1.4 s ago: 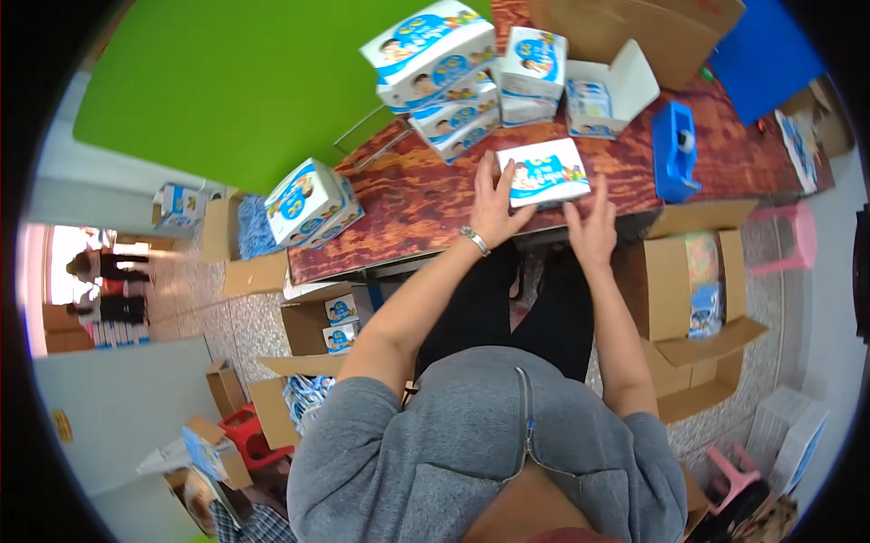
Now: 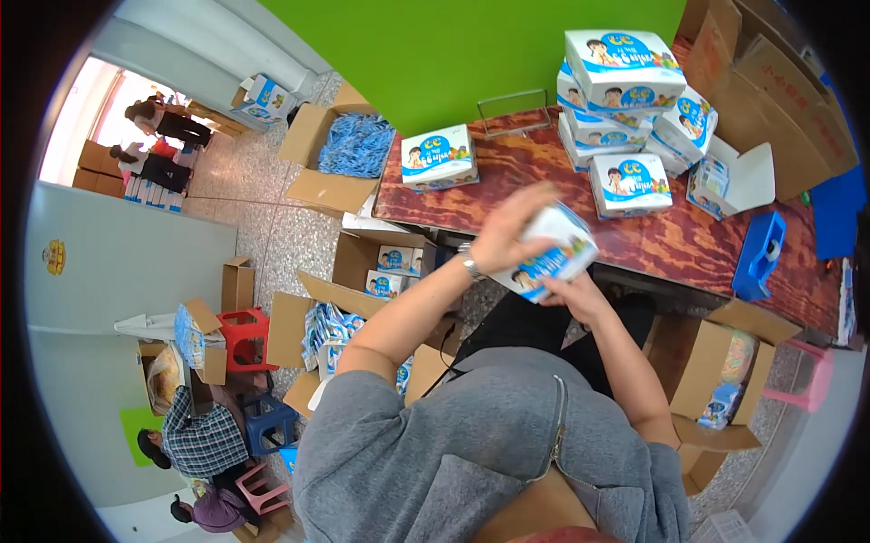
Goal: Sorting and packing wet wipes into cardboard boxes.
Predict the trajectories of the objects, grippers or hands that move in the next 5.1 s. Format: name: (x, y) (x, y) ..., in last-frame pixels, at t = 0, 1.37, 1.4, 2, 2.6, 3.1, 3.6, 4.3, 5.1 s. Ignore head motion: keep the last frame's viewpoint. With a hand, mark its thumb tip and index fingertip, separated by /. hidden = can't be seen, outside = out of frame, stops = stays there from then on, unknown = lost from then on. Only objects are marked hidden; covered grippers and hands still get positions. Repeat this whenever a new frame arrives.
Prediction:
white and blue wipes box: (546, 251) (687, 241) (684, 238) (683, 237) (681, 235) (669, 216) (631, 169) stops
white and blue wipes box: (439, 156) (439, 156) (439, 156) (439, 156) (439, 156) (439, 156) (422, 156) (447, 203) (673, 241)
left hand: (549, 242)/(553, 195) (644, 264)/(660, 241) (646, 263)/(661, 241) (647, 264)/(668, 241) (648, 262)/(676, 252) (636, 259)/(663, 245) (435, 184)/(420, 135) (441, 234)/(440, 177) (655, 272)/(678, 233)
right hand: (543, 277)/(548, 250) (725, 298)/(718, 303) (720, 296)/(714, 299) (667, 265)/(672, 248) (670, 269)/(694, 250) (689, 250)/(703, 231) (719, 263)/(730, 252) (760, 259)/(754, 261) (679, 272)/(677, 267)

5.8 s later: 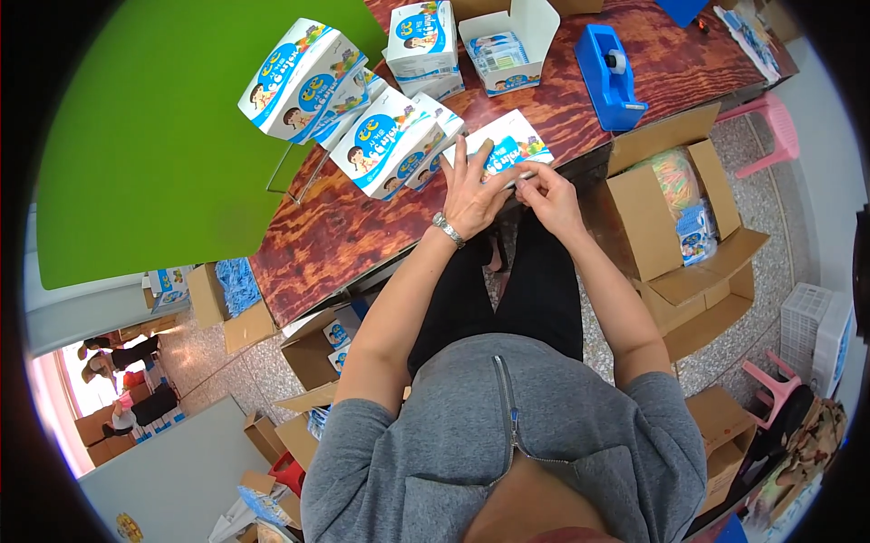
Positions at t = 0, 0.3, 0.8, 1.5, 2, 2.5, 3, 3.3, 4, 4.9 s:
white and blue wipes box: (438, 136) (438, 136) (438, 136) (438, 136) (438, 136) (438, 136) (435, 164) (442, 174) (391, 216) (410, 207)
white and blue wipes box: (386, 143) (386, 143) (386, 143) (386, 143) (386, 143) (386, 143) (414, 165) (428, 169) hidden hidden
white and blue wipes box: (503, 149) (501, 151) (497, 151) (529, 160) (376, 122) (377, 126) (382, 133) (405, 134) (350, 186) (410, 175)
white and blue wipes box: (298, 77) (298, 77) (298, 77) (298, 77) (298, 77) (298, 77) (290, 81) (306, 73) (264, 114) (324, 94)
white and blue wipes box: (336, 105) (336, 105) (336, 105) (336, 105) (336, 105) (336, 105) (328, 106) (346, 104) (301, 147) (367, 126)
open white box of wipes: (504, 49) (504, 49) (504, 49) (504, 49) (504, 49) (533, 70) (518, 63) stops
left hand: (507, 193)/(511, 165) (505, 191)/(504, 173) (496, 197)/(518, 185) (517, 213)/(536, 181) (385, 181)/(367, 142) (441, 243)/(425, 217) (328, 166)/(354, 140) (342, 159)/(372, 137) (314, 199)/(336, 178) (353, 188)/(374, 178)
right hand: (520, 183)/(517, 167) (517, 184)/(525, 151) (519, 182)/(533, 143) (556, 185)/(569, 153) (526, 58)/(553, 44) (567, 67)/(572, 69) (440, 97)/(428, 94) (439, 112)/(433, 107) (391, 134)/(401, 106) (402, 118)/(401, 113)

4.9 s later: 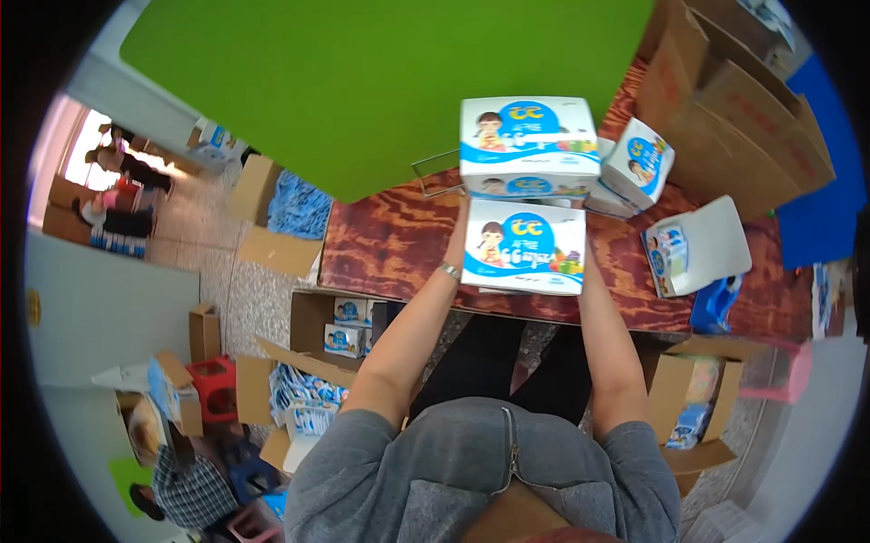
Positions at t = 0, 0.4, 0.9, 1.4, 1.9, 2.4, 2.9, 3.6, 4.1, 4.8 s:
white and blue wipes box: (499, 278) (502, 279) (482, 282) stops
white and blue wipes box: (525, 247) (553, 241) (548, 223) (518, 246) (531, 251) hidden hidden (486, 264) (641, 290) (609, 291)
white and blue wipes box: (529, 140) (530, 137) (503, 152) (503, 152) (499, 152) (308, 345) (332, 312) stops
white and blue wipes box: (527, 186) (540, 180) (499, 171) stops
large cardboard carton of sachets: (299, 400) (299, 400) (299, 400) (316, 435) (291, 437) (271, 422) (280, 410) (284, 407) (298, 419) (313, 426)
left hand: (463, 215)/(485, 218) (480, 195)/(490, 177) (405, 326)/(391, 316) (367, 407)/(356, 404) (366, 409)/(354, 406) (371, 419)/(361, 410) (370, 424)/(361, 409) (361, 414)/(353, 409) (357, 408)/(350, 405) (353, 406)/(351, 401)
right hand: (559, 202)/(555, 191) (589, 204)/(565, 200) (619, 212)/(598, 195) (561, 282)/(552, 227) (556, 185)/(482, 98) (325, 348)/(301, 320) (349, 328)/(332, 314) (423, 328)/(386, 262) (617, 309)/(629, 257) (619, 317)/(603, 285)

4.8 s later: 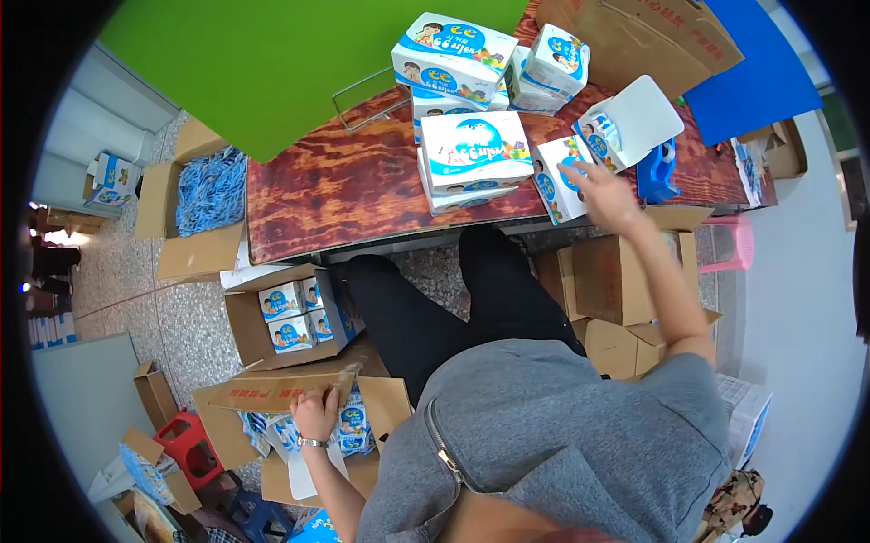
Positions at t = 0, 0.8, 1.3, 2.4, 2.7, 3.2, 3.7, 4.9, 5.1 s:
white and blue wipes box: (474, 149) (474, 149) (474, 149) (474, 149) (474, 149) (471, 165) (327, 306) (317, 292) (322, 289)
white and blue wipes box: (564, 176) (485, 283) (313, 328) (333, 314) (320, 329) stops
large cardboard carton of sachets: (299, 428) (278, 434) (257, 435) (248, 395) (267, 418) (288, 427) (266, 434) (247, 422) (244, 419)
left hand: (333, 392)/(328, 388) (343, 389)/(336, 392) (352, 389)/(333, 380) (352, 386)/(333, 372) (341, 395)/(328, 385) (335, 388)/(327, 386) (344, 383)/(332, 379) (352, 390)/(333, 376) (351, 388)/(332, 373)
right hand: (582, 197)/(560, 167) (531, 298)/(463, 237) (321, 340)/(289, 316) (333, 322)/(328, 308) (338, 337)/(304, 317) (506, 201)/(478, 140) (359, 314)/(304, 267) (336, 308)/(310, 304) (347, 299)/(324, 300)

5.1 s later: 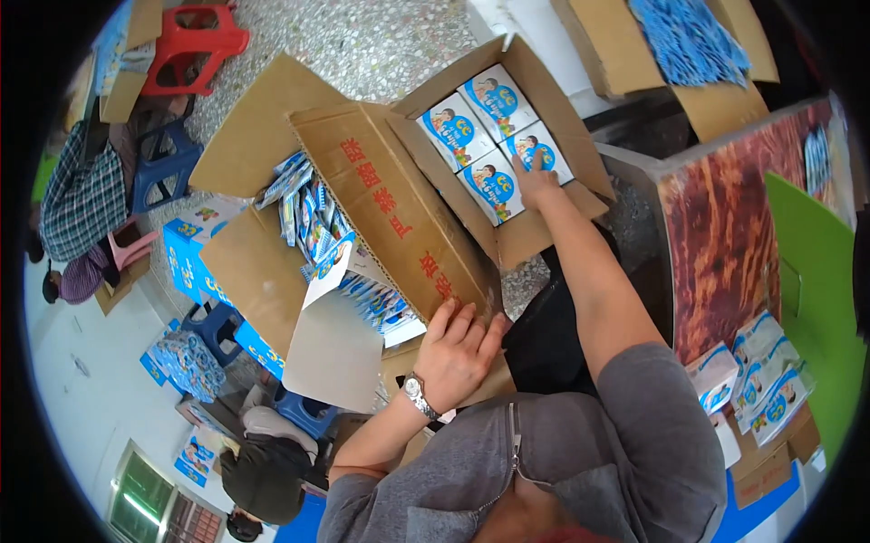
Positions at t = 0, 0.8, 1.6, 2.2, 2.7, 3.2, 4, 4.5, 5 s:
white and blue wipes box: (712, 376) (712, 376) (712, 376) (712, 376) (712, 376) (712, 376) (713, 382) (572, 295) (492, 172)
white and blue wipes box: (778, 400) (789, 394) (465, 119) (452, 127) stops
white and blue wipes box: (764, 364) (764, 364) (764, 364) (774, 362) (614, 267) (492, 84) (512, 115) stops
large cardboard carton of sachets: (340, 238) (371, 280) (351, 232) (375, 284) (348, 268) (339, 243) (372, 284) (351, 270) (346, 254)
left hand: (490, 345)/(500, 315) (483, 315)/(480, 295) (494, 335)/(502, 311) (478, 312)/(476, 290) (486, 323)/(483, 300) (483, 338)/(491, 310) (473, 319)/(476, 299) (485, 320)/(483, 303) (487, 331)/(490, 308)
right hand: (535, 195)/(517, 156) (765, 413)/(805, 388) (461, 158)/(468, 114) (750, 385)/(795, 362) (607, 312)/(652, 239) (472, 122)/(480, 85) (682, 406)/(724, 375) (575, 320)/(594, 246) (477, 208)/(480, 162)

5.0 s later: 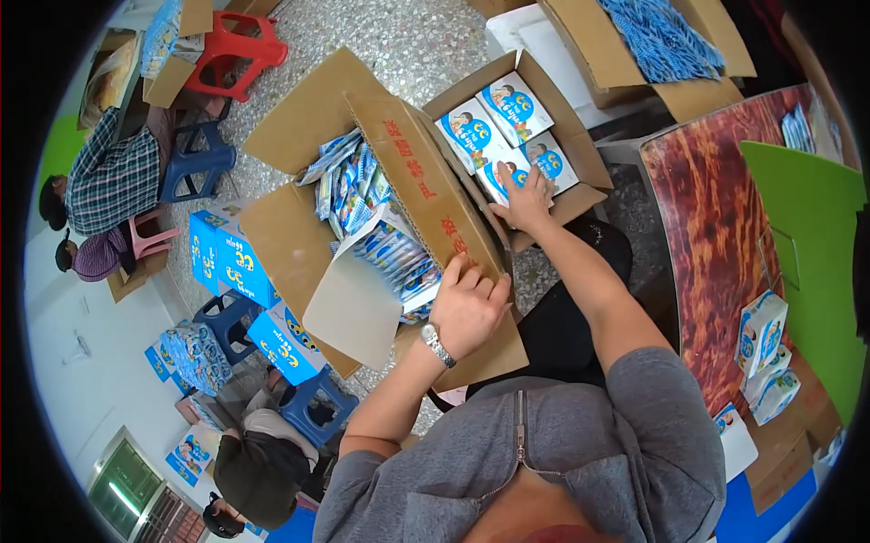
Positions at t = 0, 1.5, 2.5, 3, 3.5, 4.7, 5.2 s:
white and blue wipes box: (508, 176) (515, 225) stops
white and blue wipes box: (761, 330) (563, 144) (553, 161) (458, 11) stops
large cardboard carton of sachets: (378, 224) (385, 232) (377, 228) (377, 245) (381, 242) (383, 249) (380, 253)
left hand: (501, 304)/(504, 281) (507, 293)/(502, 274) (505, 299)/(506, 276) (502, 277)/(488, 265) (512, 266)/(494, 260) (501, 270)/(484, 263) (500, 271)/(480, 270)
right hand: (494, 210)/(498, 170) (550, 191)/(561, 135) (544, 193)/(534, 153) (639, 229)/(630, 202) (638, 238)/(628, 217) (634, 250)/(628, 229) (642, 263)/(634, 246)

